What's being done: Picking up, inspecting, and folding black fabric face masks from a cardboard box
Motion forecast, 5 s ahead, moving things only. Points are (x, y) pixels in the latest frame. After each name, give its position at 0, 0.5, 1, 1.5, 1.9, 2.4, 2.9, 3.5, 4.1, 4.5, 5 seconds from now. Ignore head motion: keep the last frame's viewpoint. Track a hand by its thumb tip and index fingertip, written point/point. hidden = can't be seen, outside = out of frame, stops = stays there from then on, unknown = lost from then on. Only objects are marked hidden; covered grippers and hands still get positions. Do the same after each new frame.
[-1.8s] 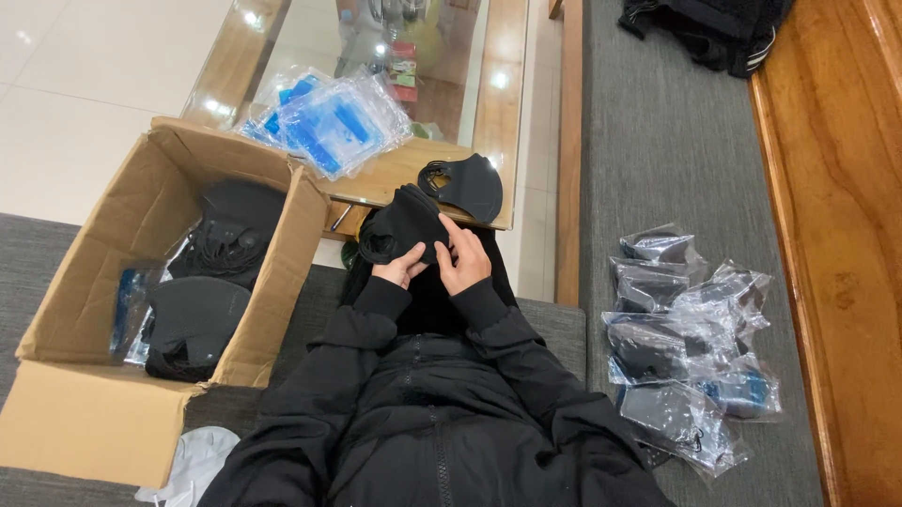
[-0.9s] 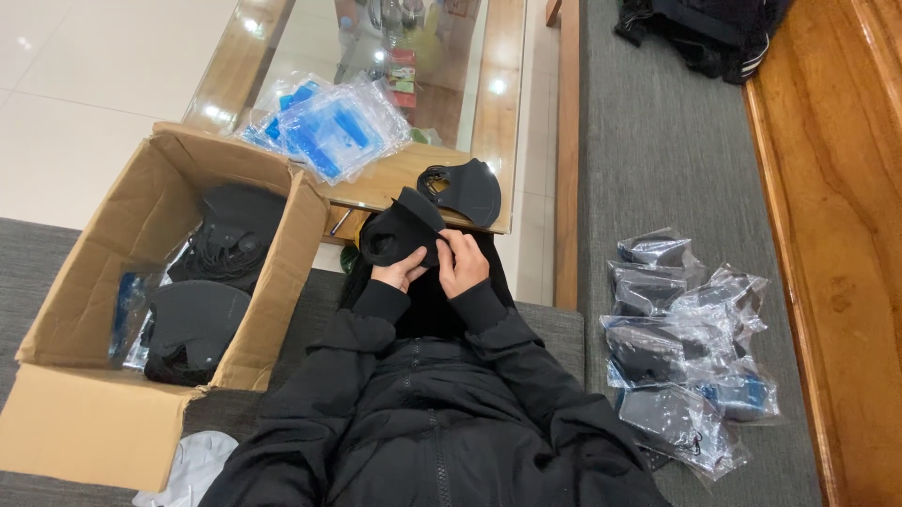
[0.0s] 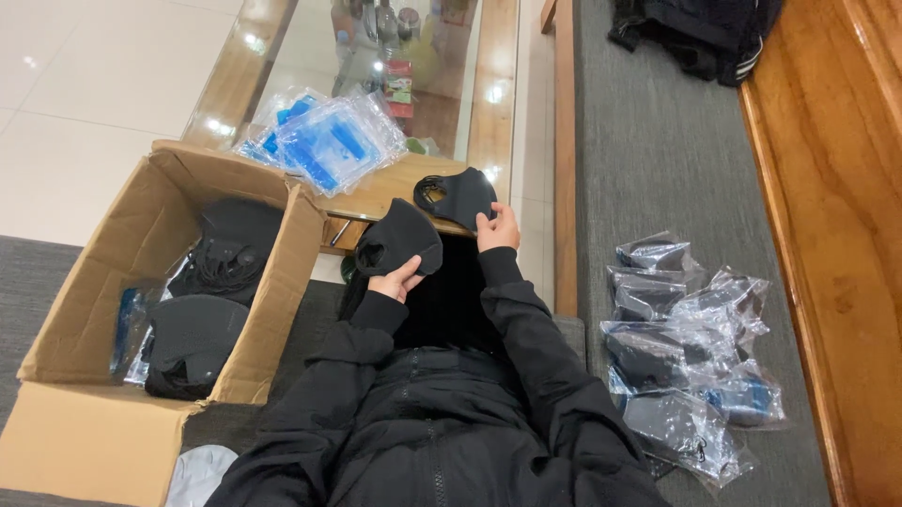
stack of black face masks: (400, 242) (404, 241) (420, 242) (416, 241) (413, 243) stops
black fabric face mask: hidden hidden hidden hidden hidden hidden (424, 228) (437, 193) (458, 198) stops
left hand: (422, 254)/(417, 256) (427, 253)/(416, 249) (447, 255)/(431, 251) (437, 254)/(419, 245) (436, 255)/(419, 248) (433, 254)/(414, 245) (434, 255)/(420, 245) (420, 257)/(420, 262) (425, 258)/(418, 257) (422, 255)/(421, 257) (427, 261)/(416, 256)
right hand: (479, 215)/(491, 207) (476, 211)/(482, 200) (443, 249)/(455, 223) (438, 252)/(448, 222) (442, 253)/(443, 234) (438, 258)/(437, 252) (444, 257)/(442, 252) (465, 211)/(466, 208) (479, 214)/(488, 209) (481, 218)/(489, 208) (434, 255)/(444, 233)

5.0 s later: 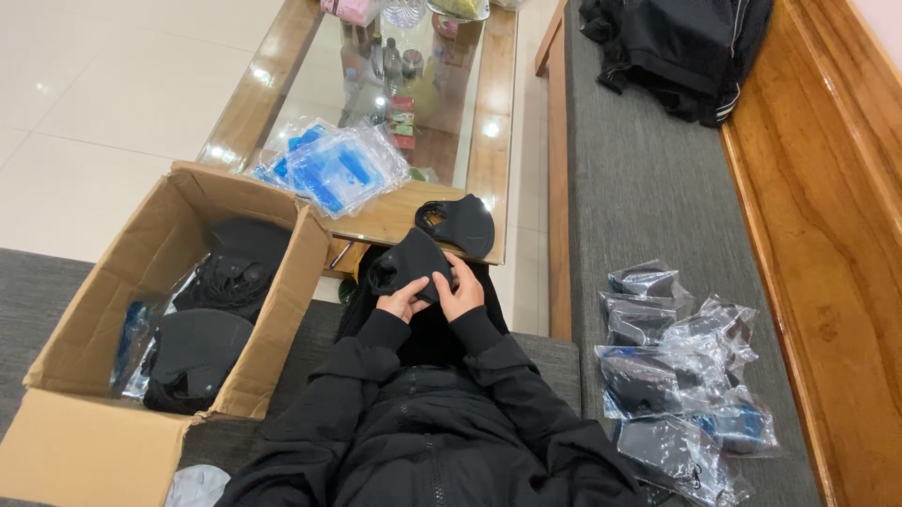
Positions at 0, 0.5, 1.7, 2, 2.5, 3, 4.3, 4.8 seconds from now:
black fabric face mask: hidden hidden (424, 243) (422, 241) (460, 213) (458, 220) stops
right hand: (436, 273)/(446, 252) (437, 278)/(443, 250) (434, 277)/(435, 270) (439, 266)/(435, 261) (475, 232)/(476, 232) (477, 240)/(491, 228) (440, 271)/(450, 249) (442, 272)/(449, 246)

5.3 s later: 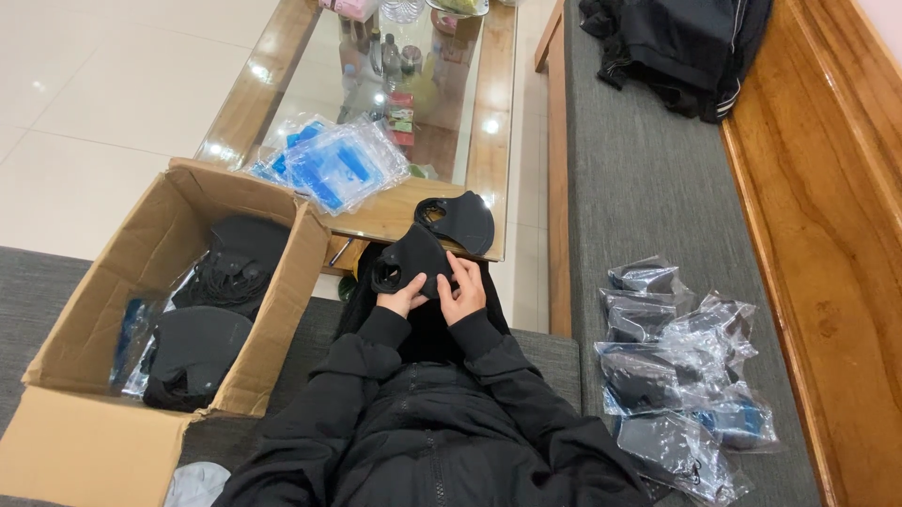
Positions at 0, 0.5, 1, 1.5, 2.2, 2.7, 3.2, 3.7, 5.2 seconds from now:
black fabric face mask: hidden hidden hidden hidden hidden hidden hidden (422, 250) (451, 224)
left hand: (430, 268)/(403, 262) (427, 268)/(401, 264) (424, 276)/(402, 273) (424, 275)/(402, 268) (423, 281)/(400, 277) (424, 277)/(406, 275) (422, 280)/(406, 276) stops
right hand: (442, 275)/(447, 252) (442, 274)/(446, 260) (443, 279)/(446, 257) (439, 284)/(444, 265) (437, 285)/(438, 270) (438, 286)/(437, 265) (433, 287)/(435, 270) (434, 276)/(433, 272) (467, 243)/(473, 231)

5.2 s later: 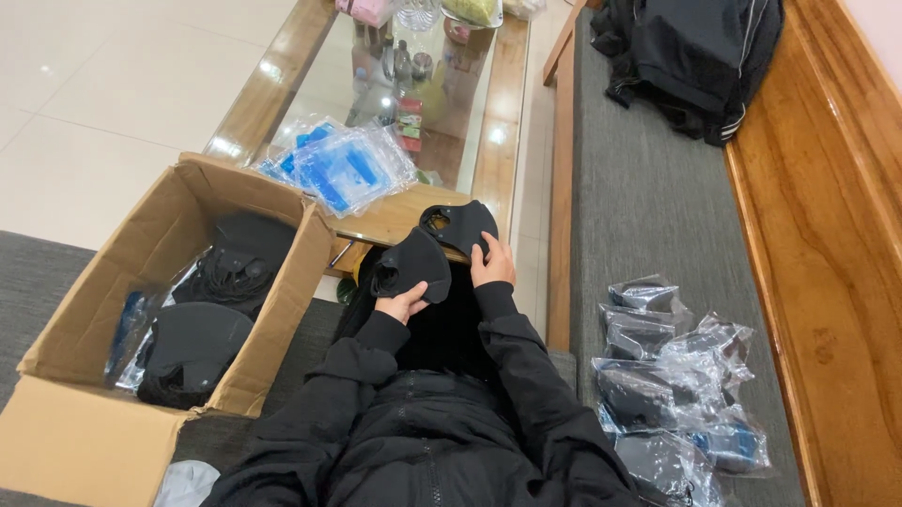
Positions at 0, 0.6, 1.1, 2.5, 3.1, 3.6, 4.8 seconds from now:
right hand: (477, 244)/(482, 233) (442, 279)/(451, 256) (443, 279)/(452, 253) (446, 278)/(451, 261) (446, 278)/(450, 257) (443, 278)/(449, 255) (443, 269)/(444, 263)

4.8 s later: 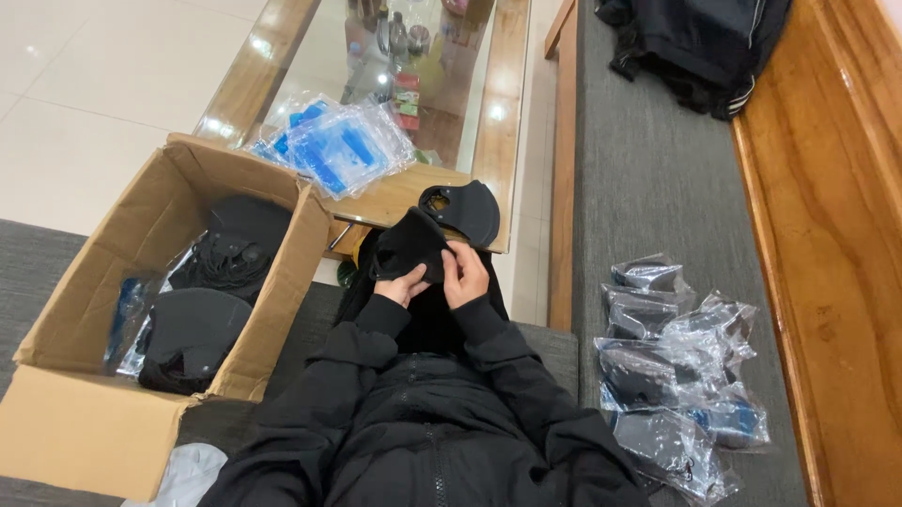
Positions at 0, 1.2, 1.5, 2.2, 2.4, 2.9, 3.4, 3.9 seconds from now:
black fabric face mask: (430, 228) (461, 206) stops
right hand: (444, 250)/(444, 244) (476, 223)/(480, 213) (469, 231)/(470, 222) (436, 258)/(447, 230) (440, 257)/(446, 230) (433, 261)/(433, 251) (425, 269)/(426, 255) (438, 261)/(435, 254)

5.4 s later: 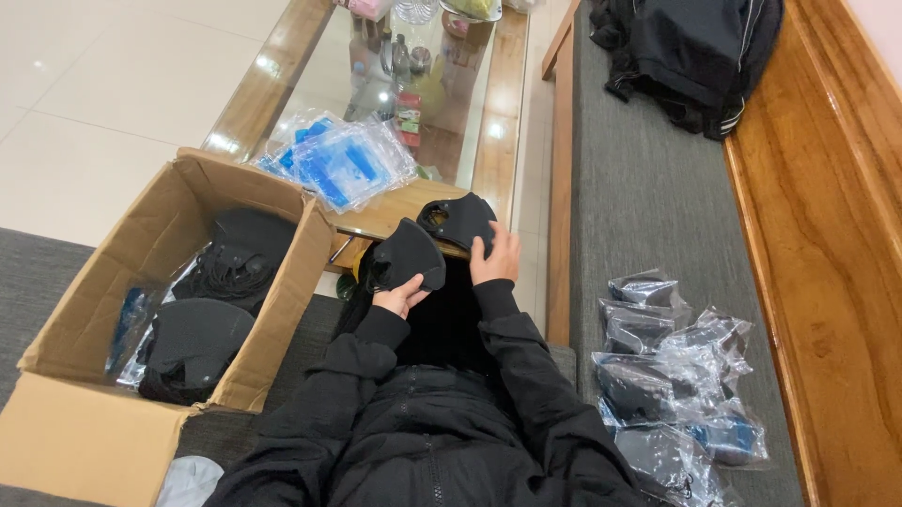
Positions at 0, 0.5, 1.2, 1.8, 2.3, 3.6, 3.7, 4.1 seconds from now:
left hand: (427, 271)/(419, 279) (426, 267)/(418, 277) (435, 276)/(421, 269) (440, 283)/(423, 264) (437, 285)/(425, 268) (425, 270)/(408, 262) stops
right hand: (478, 237)/(491, 222) (449, 238)/(453, 215) (439, 264)/(444, 235) (438, 250)/(442, 224) (438, 244)/(434, 228) (426, 274)/(428, 265) (430, 273)/(430, 265) (441, 256)/(440, 250)

